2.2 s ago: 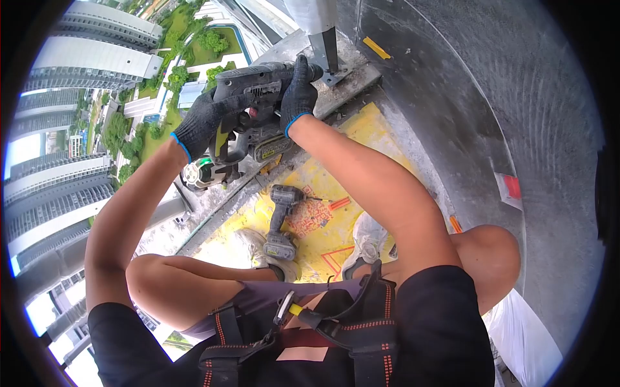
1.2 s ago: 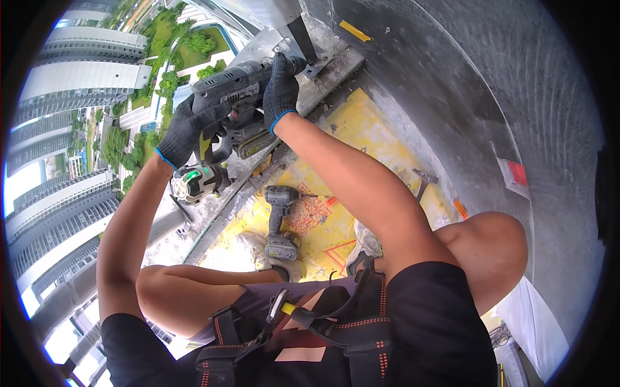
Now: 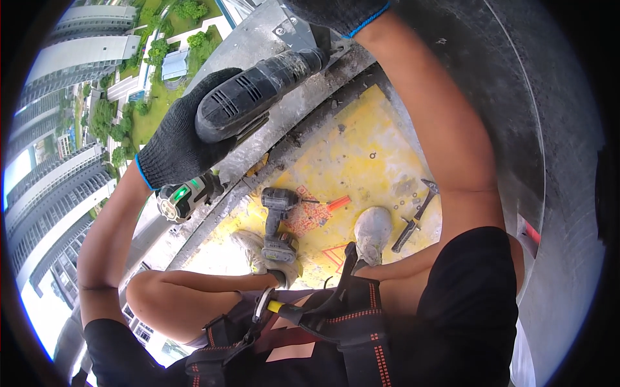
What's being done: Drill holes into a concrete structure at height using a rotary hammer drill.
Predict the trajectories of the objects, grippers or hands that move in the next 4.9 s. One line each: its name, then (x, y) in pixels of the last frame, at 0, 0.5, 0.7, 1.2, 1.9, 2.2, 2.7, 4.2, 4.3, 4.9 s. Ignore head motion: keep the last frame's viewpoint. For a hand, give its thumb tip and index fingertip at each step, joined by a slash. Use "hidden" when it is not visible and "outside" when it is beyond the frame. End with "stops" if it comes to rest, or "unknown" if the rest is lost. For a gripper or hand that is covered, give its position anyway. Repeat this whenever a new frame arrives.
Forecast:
left hand: (237, 137)/(245, 78) (254, 147)/(249, 90) (252, 150)/(250, 97) (250, 141)/(250, 98) (236, 137)/(239, 84) (235, 138)/(242, 81) (245, 143)/(245, 85) (246, 125)/(246, 71) (246, 126)/(248, 71) (249, 131)/(247, 76)
right hand: outside outside outside outside outside outside outside (340, 52)/(340, 45) (339, 52)/(340, 47) (337, 54)/(336, 48)

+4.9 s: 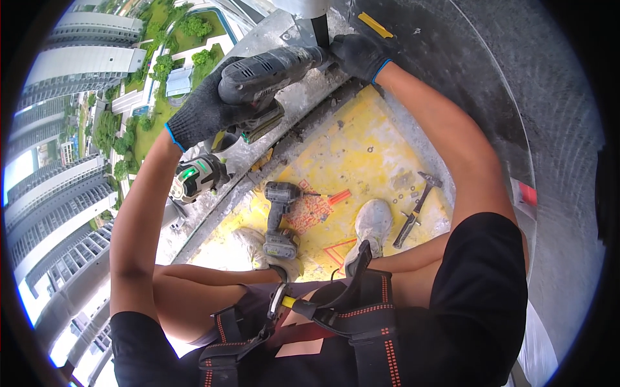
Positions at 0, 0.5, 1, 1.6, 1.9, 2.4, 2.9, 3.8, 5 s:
large grey and green rotary hammer drill: (263, 82) (263, 81) (265, 76) (269, 75) (269, 77) (268, 76) (266, 77) (263, 76) (268, 149)
left hand: (259, 111)/(258, 68) (256, 112)/(257, 65) (259, 107)/(264, 65) (256, 112)/(267, 62) (254, 113)/(265, 63) (252, 113)/(266, 62) (250, 114)/(264, 64) (241, 113)/(256, 62) (269, 163)/(276, 132)
right hand: (334, 58)/(334, 52) (337, 57)/(334, 53) (336, 55)/(335, 53) (337, 55)/(336, 54) (337, 57)/(336, 55) (334, 60)/(334, 55) (336, 59)/(334, 55) (333, 58)/(329, 54) (346, 38)/(359, 37)

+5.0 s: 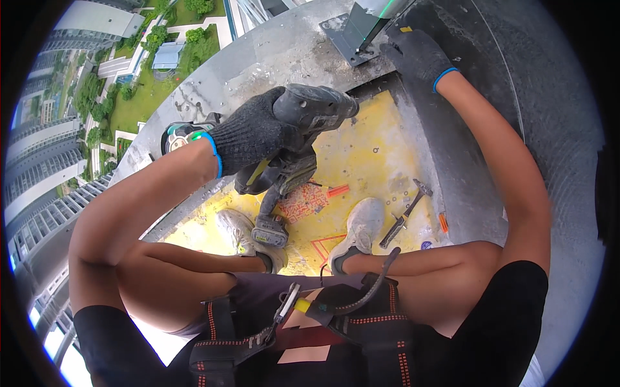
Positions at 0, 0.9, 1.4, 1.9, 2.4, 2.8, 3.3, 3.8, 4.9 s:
large grey and green rotary hammer drill: (304, 126) (314, 136) (310, 80) (302, 62) (298, 51) (323, 70) (324, 73) (317, 54) (325, 74)
left hand: (305, 139)/(313, 112) (312, 144)/(321, 127) (304, 86)/(313, 65) (279, 69)/(291, 56) (273, 50)/(283, 46) (308, 74)/(319, 70) (311, 86)/(316, 78) (281, 73)/(307, 35) (315, 80)/(319, 80)
right hand: (390, 46)/(400, 48) (367, 51)/(363, 55) (362, 48)/(358, 49) (362, 47)/(362, 50) (363, 43)/(361, 49) (360, 46)/(358, 53) (359, 51)/(359, 52) stops

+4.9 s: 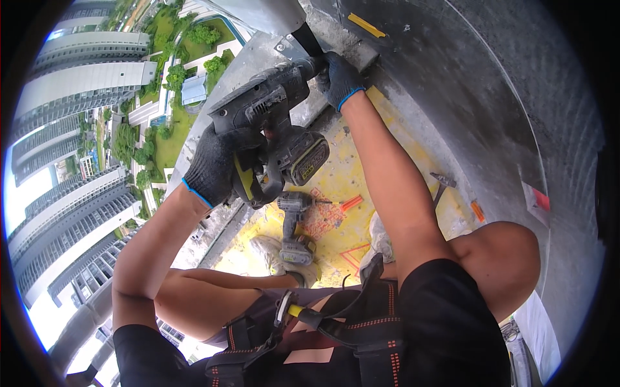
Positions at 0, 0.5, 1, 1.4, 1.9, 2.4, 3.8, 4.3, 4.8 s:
large grey and green rotary hammer drill: (265, 115) (269, 111) (255, 113) (262, 105) (266, 100) (257, 107) (300, 96) (258, 110) (262, 110)
left hand: (254, 128)/(265, 121) (253, 135)/(261, 119) (256, 131)/(260, 120) (256, 130)/(254, 121) (256, 131)/(255, 115) (249, 133)/(253, 115) (268, 126)/(270, 111) (253, 130)/(256, 116) (257, 131)/(260, 115)
right hand: (325, 58)/(320, 56) (326, 53)/(319, 61) (322, 53)/(318, 53) (322, 51)/(316, 53) (327, 48)/(320, 54) (327, 50)/(323, 55) (343, 47)/(335, 49) (327, 47)/(320, 50) (328, 49)/(319, 48)

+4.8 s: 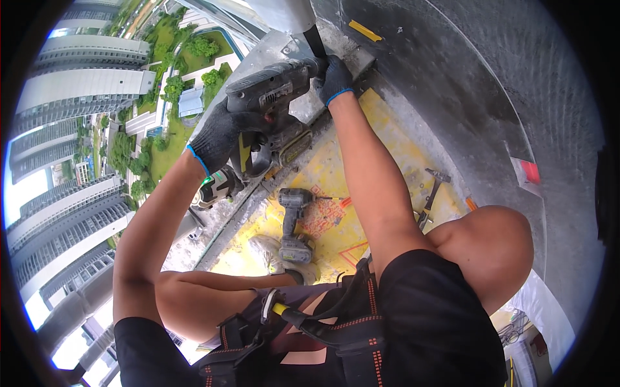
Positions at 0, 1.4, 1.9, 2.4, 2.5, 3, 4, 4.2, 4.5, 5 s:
large grey and green rotary hammer drill: (270, 101) (267, 100) (271, 91) (264, 97) (271, 97) (267, 87) (266, 103) (269, 100) (271, 98) (269, 83)
left hand: (265, 119)/(268, 106) (255, 122)/(260, 111) (265, 115)/(264, 97) (261, 123)/(261, 95) (265, 125)/(265, 90) (251, 121)/(263, 73) (265, 129)/(269, 100) (263, 128)/(268, 101) (266, 125)/(267, 104) (239, 112)/(262, 65)
right hand: (327, 56)/(319, 54) (315, 57)/(307, 60) (334, 56)/(327, 59) (258, 7)/outside outside outside (272, 9)/outside (331, 60)/(336, 45) (334, 68)/(331, 63) (337, 74)/(331, 68)

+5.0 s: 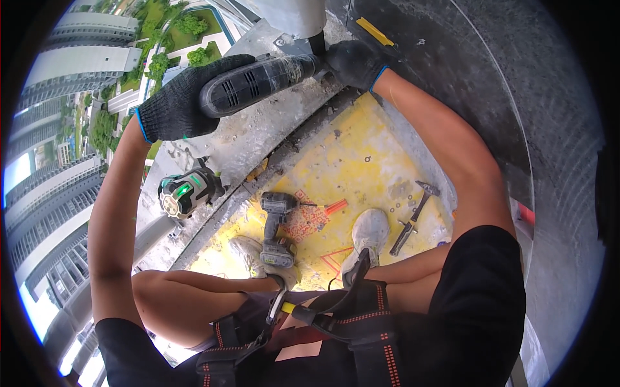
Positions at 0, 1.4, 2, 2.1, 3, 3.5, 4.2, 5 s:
large grey and green rotary hammer drill: (258, 83) (260, 100) (270, 104) (269, 106) (253, 91) (254, 86) (275, 95) (267, 107)
left hand: (221, 116)/(251, 62) (234, 109)/(265, 103) (249, 128)/(271, 112) (247, 130)/(267, 112) (209, 126)/(243, 70) (215, 124)/(248, 70) (242, 95)/(272, 92) (254, 132)/(273, 118)

